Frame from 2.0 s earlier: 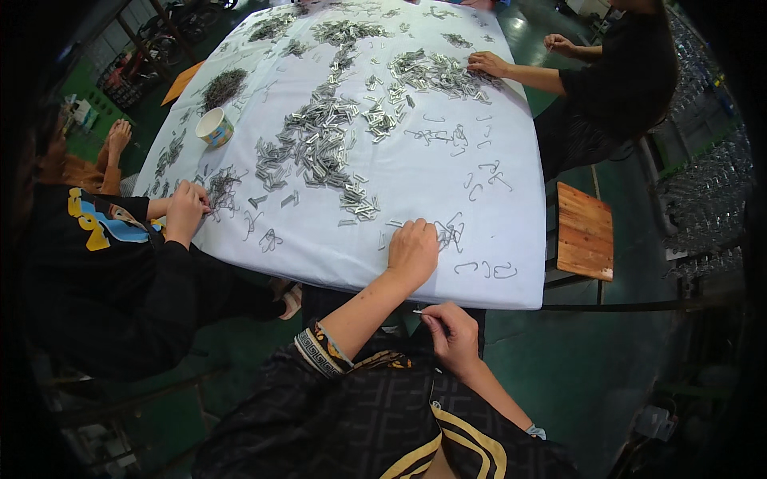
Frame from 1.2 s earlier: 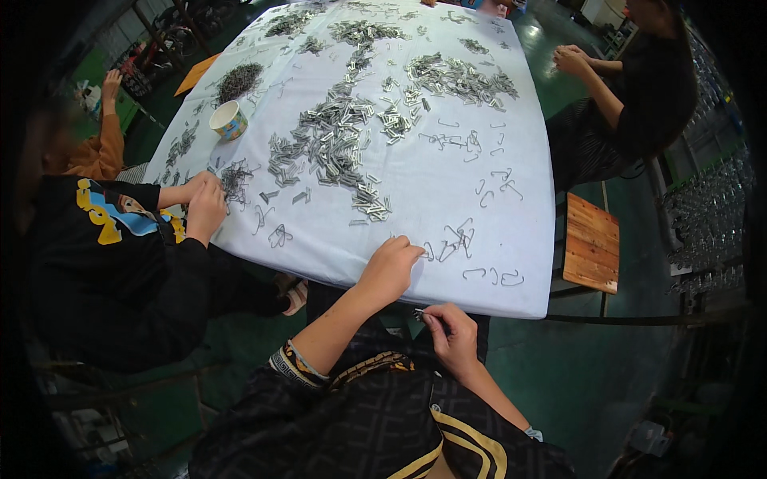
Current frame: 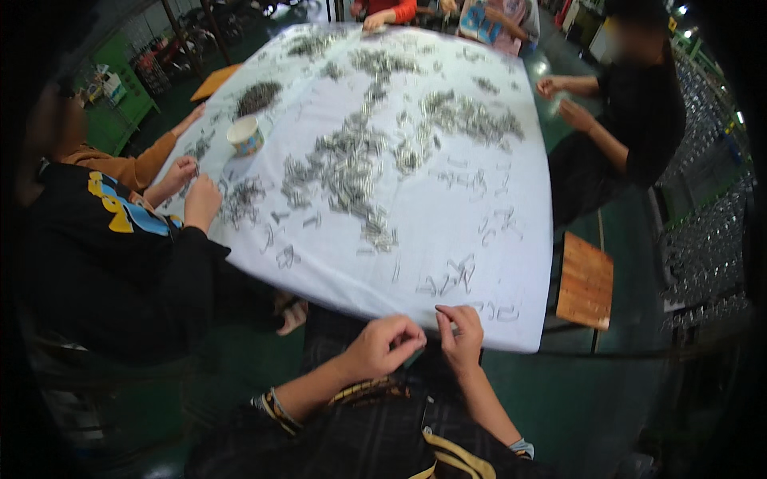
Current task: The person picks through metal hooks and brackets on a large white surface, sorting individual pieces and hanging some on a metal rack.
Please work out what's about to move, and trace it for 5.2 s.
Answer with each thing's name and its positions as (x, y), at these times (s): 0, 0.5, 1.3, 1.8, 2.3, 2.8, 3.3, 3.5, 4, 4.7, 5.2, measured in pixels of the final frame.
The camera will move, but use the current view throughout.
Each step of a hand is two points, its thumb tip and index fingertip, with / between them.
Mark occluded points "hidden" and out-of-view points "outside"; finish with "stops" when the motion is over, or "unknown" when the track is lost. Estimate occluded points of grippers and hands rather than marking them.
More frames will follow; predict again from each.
chain of linked metal hooks and brackets: (422, 340) (422, 338) (421, 323) (428, 333) (422, 339) (419, 334) (424, 330) (426, 329) (422, 329) (415, 345) (420, 347)
bent wire hook: hidden hidden hidden hidden hidden (420, 258) (425, 322) (427, 320) hidden hidden hidden
left hand: (416, 344)/(417, 340) (417, 345)/(417, 341) (417, 335)/(414, 329) (432, 276)/(431, 274) (435, 269)/(434, 267) (410, 263)/(419, 253) (418, 329)/(418, 322) (421, 329)/(419, 324) (415, 329)/(419, 321) (409, 347)/(413, 340) (413, 347)/(416, 341)
right hand: (436, 319)/(438, 312) (426, 298)/(426, 290) (427, 326)/(428, 322) (434, 338)/(437, 333) (433, 340)/(435, 336) (425, 339)/(428, 334) (430, 335)/(433, 331) (429, 334)/(433, 330) (423, 335)/(429, 329) (388, 291)/(398, 285) (379, 283)/(389, 275)

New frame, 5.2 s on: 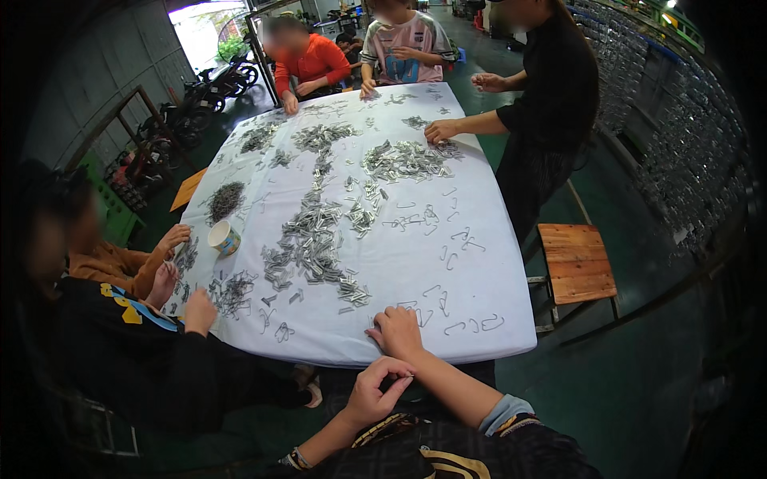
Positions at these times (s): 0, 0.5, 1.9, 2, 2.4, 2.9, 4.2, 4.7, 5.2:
chain of linked metal hooks and brackets: (412, 377) (412, 375) (411, 356) (413, 355) (418, 355) (422, 358) stops
small metal bracket: (375, 323) (374, 326) (406, 332) (406, 340) (409, 344) (413, 352) hidden hidden hidden
left hand: (406, 379)/(407, 373) (406, 379)/(407, 372) (409, 361)/(405, 356) (412, 361)/(408, 357) (417, 362)/(413, 357) (420, 366)/(417, 360) (397, 307)/(395, 309) (405, 315)/(404, 312) (366, 318)/(359, 310)
right hand: (370, 333)/(377, 324) (377, 328)/(380, 323) (420, 328)/(421, 326) (418, 332)/(419, 326) (422, 345)/(421, 338) (431, 352)/(427, 345) (430, 361)/(431, 350) stops

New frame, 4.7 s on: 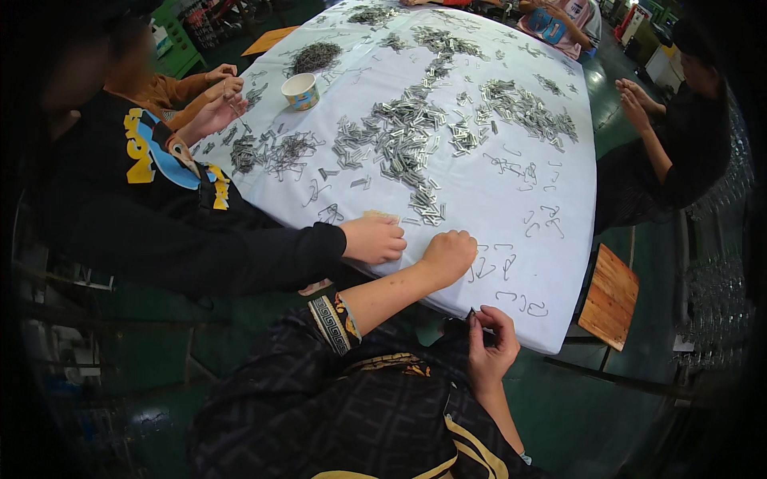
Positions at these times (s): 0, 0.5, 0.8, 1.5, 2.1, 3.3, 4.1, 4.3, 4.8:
left hand: (463, 255)/(462, 251) (427, 239)/(424, 228) (376, 199)/(376, 192) (392, 219)/(396, 199) (387, 220)/(396, 202) (390, 228)/(399, 209) (391, 233)/(394, 229) (394, 240)/(395, 233) (381, 228)/(383, 225)

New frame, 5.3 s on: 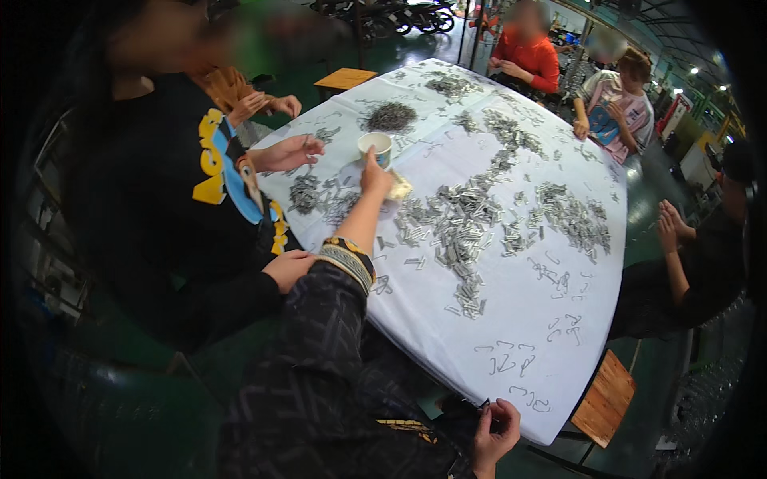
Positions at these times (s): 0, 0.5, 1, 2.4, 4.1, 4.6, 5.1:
paper cup: (376, 150) (397, 155) (586, 322) (585, 362) (578, 372) stops
folded yellowish banknote: (399, 187) (402, 194) (548, 352) (549, 377) stops
chain of linked metal hooks and brackets: (484, 406) (478, 400) (486, 407) (496, 406) (477, 404) (463, 403) (461, 397)
bent wire hook: (483, 348) (483, 348) hidden hidden (484, 385) (468, 391) hidden
left hand: (385, 174)/(373, 150) (397, 178)/(393, 167) (553, 334)/(557, 320) (552, 370)/(557, 356) (490, 376)/(489, 373) (465, 394)/(466, 392) (457, 398)/(461, 396)
right hand: (485, 409)/(495, 402) (479, 402)/(489, 395) (486, 412)/(495, 407) (494, 410)/(506, 402) (479, 408)/(498, 399) (465, 406)/(479, 397) (485, 350)/(495, 341)

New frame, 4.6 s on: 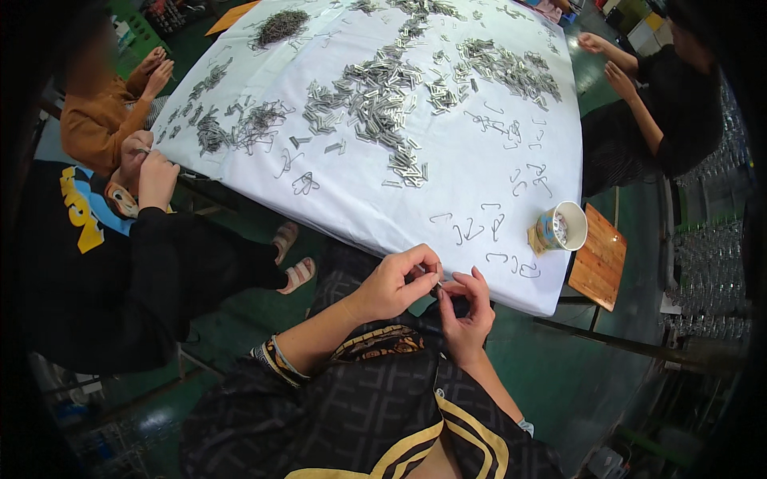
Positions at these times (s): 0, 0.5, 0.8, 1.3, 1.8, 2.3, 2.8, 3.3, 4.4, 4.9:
chain of linked metal hooks and brackets: (437, 289) (431, 282) (432, 284) (431, 253) (442, 256) (447, 263) (444, 278) stops
small metal bracket: hidden hidden (431, 172) (439, 213) (445, 251) hidden hidden hidden hidden hidden
left hand: (435, 277)/(436, 275) (427, 284)/(430, 280) (429, 288)/(432, 284) (430, 259)/(426, 255) (438, 262)/(431, 257) (427, 259)/(426, 245) (400, 151)/(386, 124) (426, 171)/(418, 170) (438, 271)/(441, 262) (438, 273)/(441, 267)
right hand: (442, 291)/(453, 277) (446, 221)/(454, 209) (426, 176)/(434, 172) (443, 220)/(440, 217) (449, 254)/(450, 244) (453, 264)/(455, 261) (455, 278)/(455, 276) (451, 287)/(452, 285) (444, 284)/(447, 282) (444, 287)/(447, 284)

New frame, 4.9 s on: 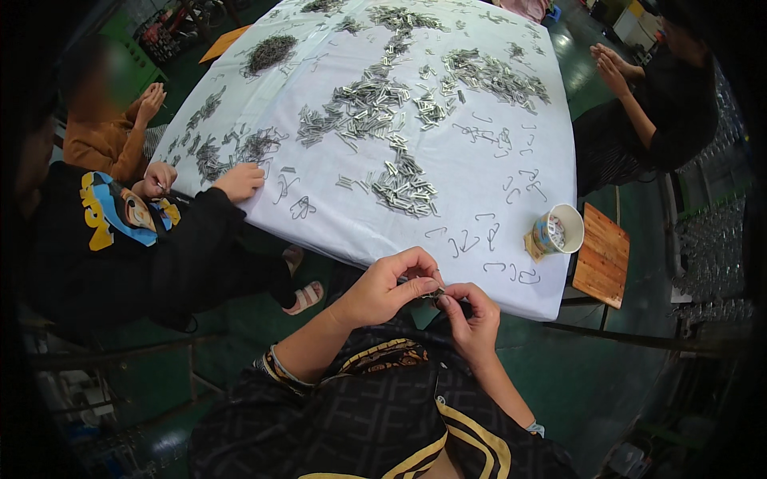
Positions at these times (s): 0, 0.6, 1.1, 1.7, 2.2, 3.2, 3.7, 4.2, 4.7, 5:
chain of linked metal hooks and brackets: (436, 293) (437, 304) (436, 304) (443, 289) (441, 297) (447, 289) (444, 290) (444, 283) (446, 274) (454, 283)
small metal bracket: hidden hidden (441, 213) (446, 279) hidden hidden hidden hidden hidden hidden
bent wire hook: (435, 231) (435, 231) (435, 231) (435, 231) (435, 231) (446, 270) hidden hidden hidden hidden
small metal bracket: hidden hidden hidden hidden hidden hidden hidden (435, 217) (449, 263) (457, 275)
left hand: (432, 285)/(435, 279) (434, 295)/(433, 291) (438, 290)/(435, 286) (440, 292)/(433, 287) (432, 235)/(428, 229) (443, 276)/(443, 273) (440, 293)/(439, 287) (446, 300)/(444, 292) (443, 286)/(439, 279) (449, 289)/(444, 282)
right hand: (441, 298)/(444, 295) (439, 225)/(446, 215) (443, 219)/(444, 214) (452, 284)/(452, 278) (457, 291)/(458, 289) (454, 290)/(457, 288) (444, 245)/(447, 235) (442, 218)/(439, 212) (451, 271)/(449, 264) (463, 283)/(462, 276)

